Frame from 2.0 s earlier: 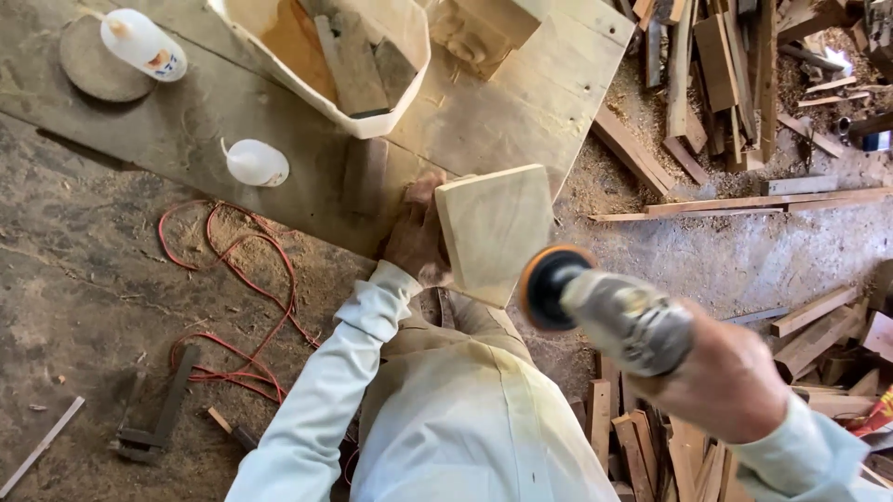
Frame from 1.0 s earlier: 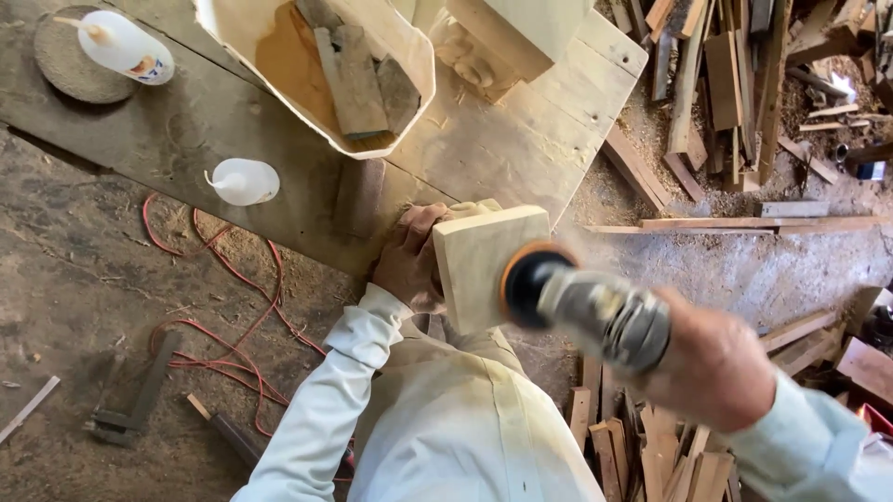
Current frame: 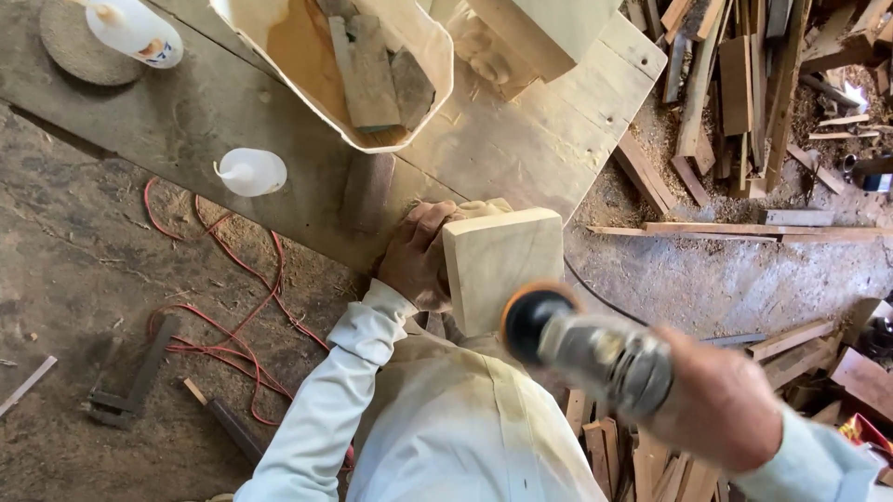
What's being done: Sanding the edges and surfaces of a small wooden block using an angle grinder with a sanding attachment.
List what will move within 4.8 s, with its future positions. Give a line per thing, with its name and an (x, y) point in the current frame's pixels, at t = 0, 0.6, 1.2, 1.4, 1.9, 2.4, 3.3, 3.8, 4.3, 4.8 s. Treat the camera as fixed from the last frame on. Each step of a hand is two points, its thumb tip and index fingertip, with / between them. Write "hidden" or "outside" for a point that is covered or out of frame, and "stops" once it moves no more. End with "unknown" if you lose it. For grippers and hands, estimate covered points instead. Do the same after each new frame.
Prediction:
pale carved wooden block: (501, 265) (504, 263) (508, 259) (512, 260) (514, 252) (517, 248) (503, 264) (515, 249) (512, 253) (525, 254)
angle grinder with orange sanding disc: (600, 356) (613, 328) (606, 345) (627, 345) (569, 346) (552, 335) (587, 276) (557, 296) (682, 344) (643, 375)
left hand: (459, 273)/(456, 217) (460, 288)/(460, 217) (462, 282)/(463, 217) (460, 280)/(464, 218) (457, 276)/(462, 214) (459, 247)/(463, 215) (459, 285)/(464, 216) (461, 280)/(465, 213) (472, 272)/(457, 200) (477, 296)/(528, 214)
right hand: (625, 395)/(644, 360) (627, 370)/(664, 324) (634, 372)/(651, 337) (644, 377)/(675, 346) (598, 370)/(617, 349) (591, 369)/(595, 325) (606, 323)/(615, 239) (576, 339)/(583, 264) (634, 388)/(648, 335) (616, 377)/(619, 375)

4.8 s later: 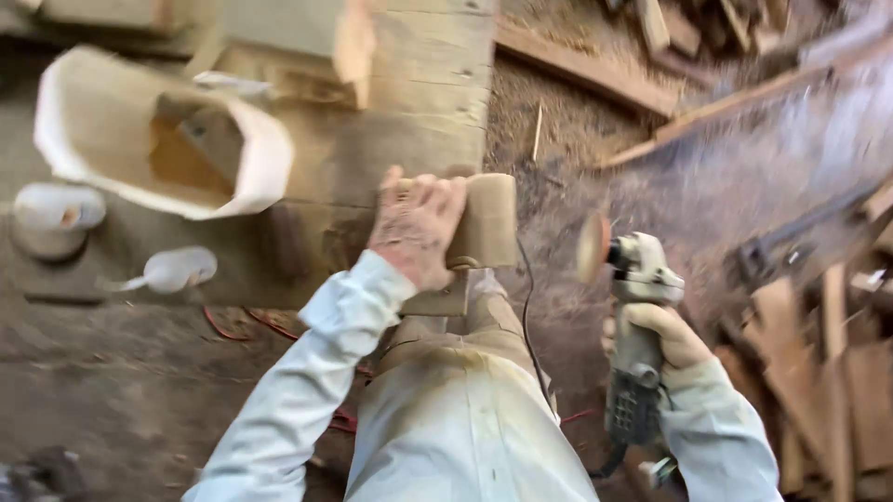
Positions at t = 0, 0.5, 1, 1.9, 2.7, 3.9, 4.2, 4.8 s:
pale carved wooden block: (474, 220) (494, 213) (497, 215) stops
angle grinder with orange sanding disc: (642, 304) (571, 294) (578, 288) (573, 304) (568, 262) (552, 282) (542, 293) (547, 293)
left hand: (447, 274)/(460, 181) (466, 257)/(497, 168) (464, 252)/(492, 170) (469, 251)/(504, 162) (461, 253)/(500, 165) (474, 245)/(509, 167) stops
right hand: (613, 314)/(617, 311) (551, 308)/(549, 304) (552, 306)/(554, 299) (549, 326)/(547, 314) (548, 277)/(546, 268) (533, 295)/(532, 293) (527, 309)/(524, 304) (527, 311)/(526, 302)

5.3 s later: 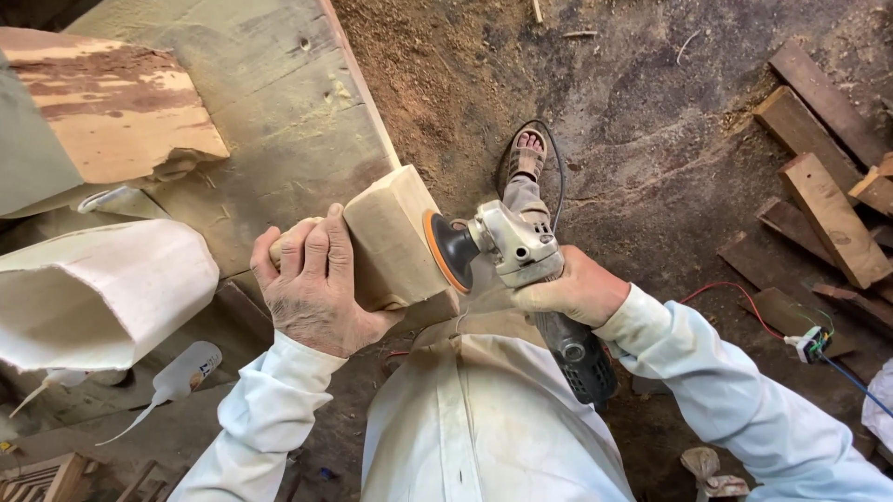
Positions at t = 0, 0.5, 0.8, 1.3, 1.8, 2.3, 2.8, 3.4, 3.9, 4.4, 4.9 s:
angle grinder with orange sanding disc: (527, 262) (518, 238) (505, 222) (506, 226) (524, 267) (514, 246) (501, 229) (517, 250) (515, 241) (513, 249) (514, 257)
right hand: (515, 300)/(513, 289) (498, 271)/(499, 264) (485, 242)/(486, 239) (493, 272)/(486, 255) (511, 303)/(503, 287) (497, 275)/(493, 266) (488, 266)/(483, 253) (506, 279)/(506, 273) (502, 271)/(501, 267) (501, 278)/(499, 271) (496, 296)/(492, 281)

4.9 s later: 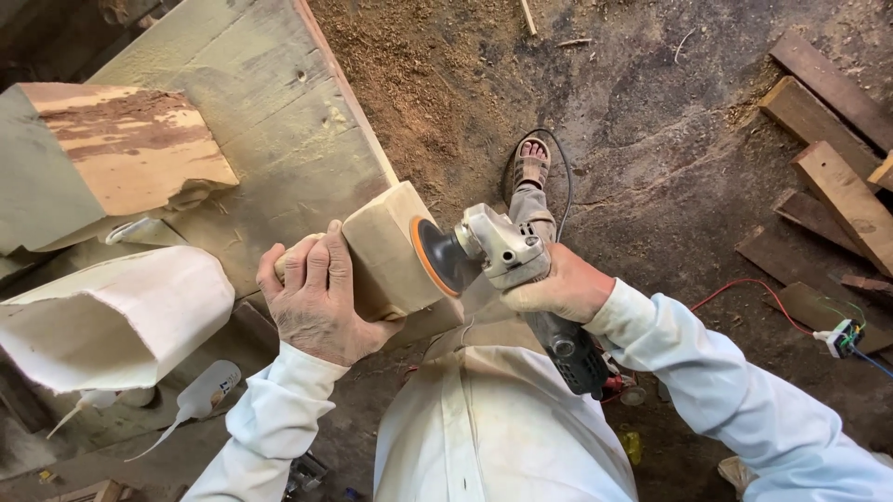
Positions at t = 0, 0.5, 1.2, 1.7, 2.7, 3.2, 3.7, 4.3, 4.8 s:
pale carved wooden block: (388, 254) (388, 257) (336, 273) (282, 265) (238, 85) (154, 127) (246, 75) (217, 92) (212, 100)
angle grinder with orange sanding disc: (513, 262) (497, 233) (617, 276) (657, 231) outside outside outside outside outside
left hand: (386, 299)/(339, 221) (382, 300)/(337, 221) (379, 316)/(275, 291) (353, 292)/(320, 291) (292, 90)/(254, 128) (192, 145)/(166, 173) (291, 98)/(211, 135) (237, 138)/(204, 157) (265, 97)/(194, 186)
right hand: (498, 301)/(494, 287) (484, 289)/(476, 270) (594, 305)/(578, 246) (634, 266)/(630, 268) (679, 2)/outside outside outside outside outside

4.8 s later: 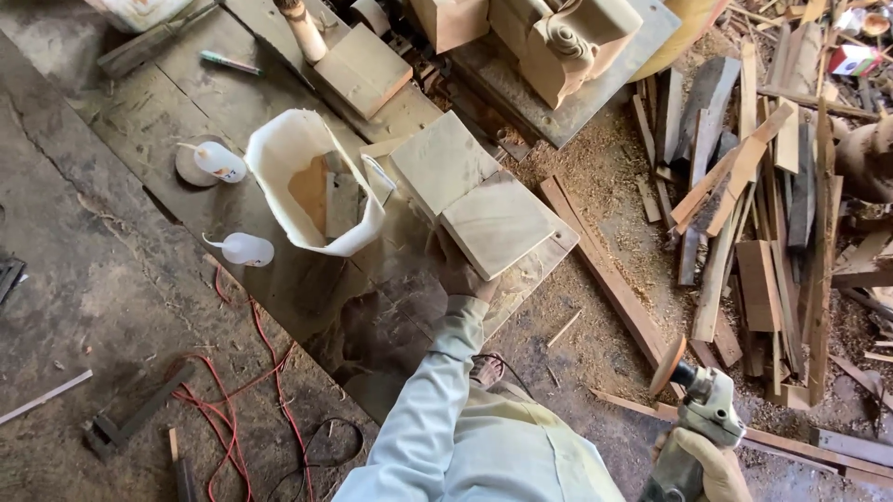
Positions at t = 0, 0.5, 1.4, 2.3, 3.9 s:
pale carved wooden block: (495, 227) (494, 230) (505, 228) (501, 226) (440, 323)
angle grinder with orange sanding disc: (706, 416) (710, 419) (682, 397) (670, 394) (715, 448)
left hand: (503, 252)/(438, 224) (499, 249)/(441, 224) (456, 236)/(451, 221) (471, 237)/(442, 219) (405, 304)/(399, 296)
right hand: (676, 430)/(676, 419) (677, 431)/(677, 420) (653, 412)/(650, 405) (644, 407)/(633, 414) (670, 478)/(680, 470)

